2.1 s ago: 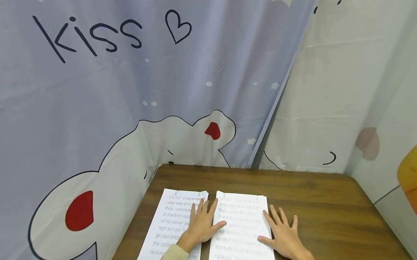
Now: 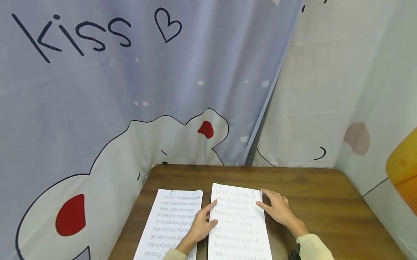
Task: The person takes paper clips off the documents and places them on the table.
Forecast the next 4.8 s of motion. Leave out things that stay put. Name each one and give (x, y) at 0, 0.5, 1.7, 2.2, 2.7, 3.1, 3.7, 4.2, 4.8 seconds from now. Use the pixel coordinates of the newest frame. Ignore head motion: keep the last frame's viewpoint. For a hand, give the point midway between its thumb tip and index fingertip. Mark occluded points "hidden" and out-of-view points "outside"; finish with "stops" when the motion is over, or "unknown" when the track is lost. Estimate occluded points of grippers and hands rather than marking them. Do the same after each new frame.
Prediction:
blue paper clip: (253, 193) (258, 190) (258, 190) (259, 191) (259, 191) (259, 189) (266, 188) (273, 196) (274, 206)
right hand: (255, 194) (254, 187) (252, 190) (253, 190) (254, 190) (256, 187) (263, 186) (270, 196) (270, 204)

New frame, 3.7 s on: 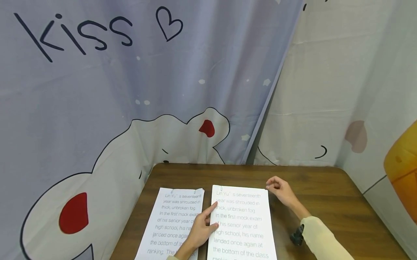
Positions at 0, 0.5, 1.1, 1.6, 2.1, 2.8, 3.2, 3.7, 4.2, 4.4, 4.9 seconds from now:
blue paper clip: (267, 186) (274, 194) (275, 204) (274, 204) (275, 205) (274, 205) (274, 205) hidden hidden hidden hidden
right hand: (264, 184) (271, 194) (272, 202) (271, 202) (271, 202) (264, 185) (255, 182) (246, 182) (239, 183) (236, 182) (229, 183)

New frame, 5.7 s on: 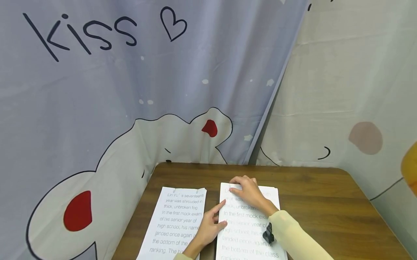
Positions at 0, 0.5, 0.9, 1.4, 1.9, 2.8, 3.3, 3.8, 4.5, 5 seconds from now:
green paper clip: (231, 186) (232, 186) (232, 186) (231, 186) (231, 185) (232, 186) (232, 184) (232, 183) (238, 182) (256, 180)
right hand: (227, 185) (228, 185) (228, 185) (228, 186) (228, 186) (229, 185) (229, 184) (230, 182) (236, 180) (252, 180)

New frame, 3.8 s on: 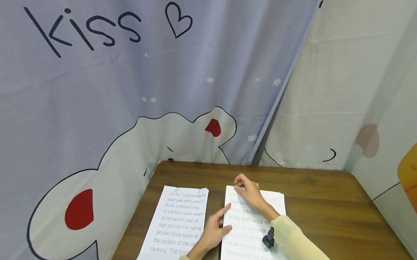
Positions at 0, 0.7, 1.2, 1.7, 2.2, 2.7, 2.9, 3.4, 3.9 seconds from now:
white printed document: (256, 225) (254, 225) (251, 225) (249, 225) (249, 225) (248, 226) (248, 226) (248, 226) (245, 227)
green paper clip: (237, 186) (242, 184) (261, 182) (270, 183) (280, 190) (286, 200) (286, 202) (286, 205) (285, 207)
right hand: (233, 183) (239, 181) (256, 181) (265, 182) (275, 189) (281, 199) (281, 200) (281, 204) (281, 206)

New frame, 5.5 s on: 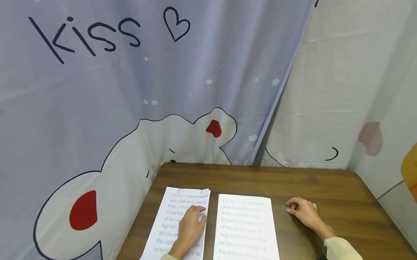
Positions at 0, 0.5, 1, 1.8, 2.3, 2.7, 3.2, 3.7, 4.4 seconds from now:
white printed document: (179, 225) (179, 225) (179, 225) (181, 223) (181, 224) (183, 224) (181, 219) (182, 214) (208, 218)
left hand: (205, 210) (179, 211) (168, 213) (168, 213) (166, 212) (167, 209) (163, 203) (164, 197) (189, 203)

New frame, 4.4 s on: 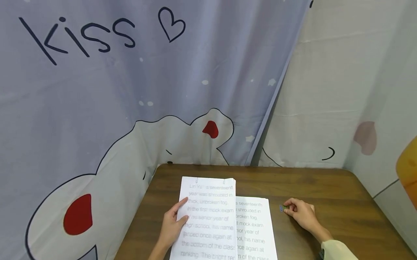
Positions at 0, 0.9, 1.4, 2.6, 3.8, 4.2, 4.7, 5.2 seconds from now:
white printed document: (205, 220) (221, 220) (229, 222) (243, 224) stops
light green paper clip: (224, 181) (224, 181) (224, 181) (224, 181) (258, 193) (257, 193) (257, 192) (260, 188)
left hand: (186, 205) (200, 206) (207, 207) (220, 212) stops
right hand: (281, 206) (280, 206) (279, 198) (259, 184) (256, 189) (256, 188) (257, 187) (259, 184)

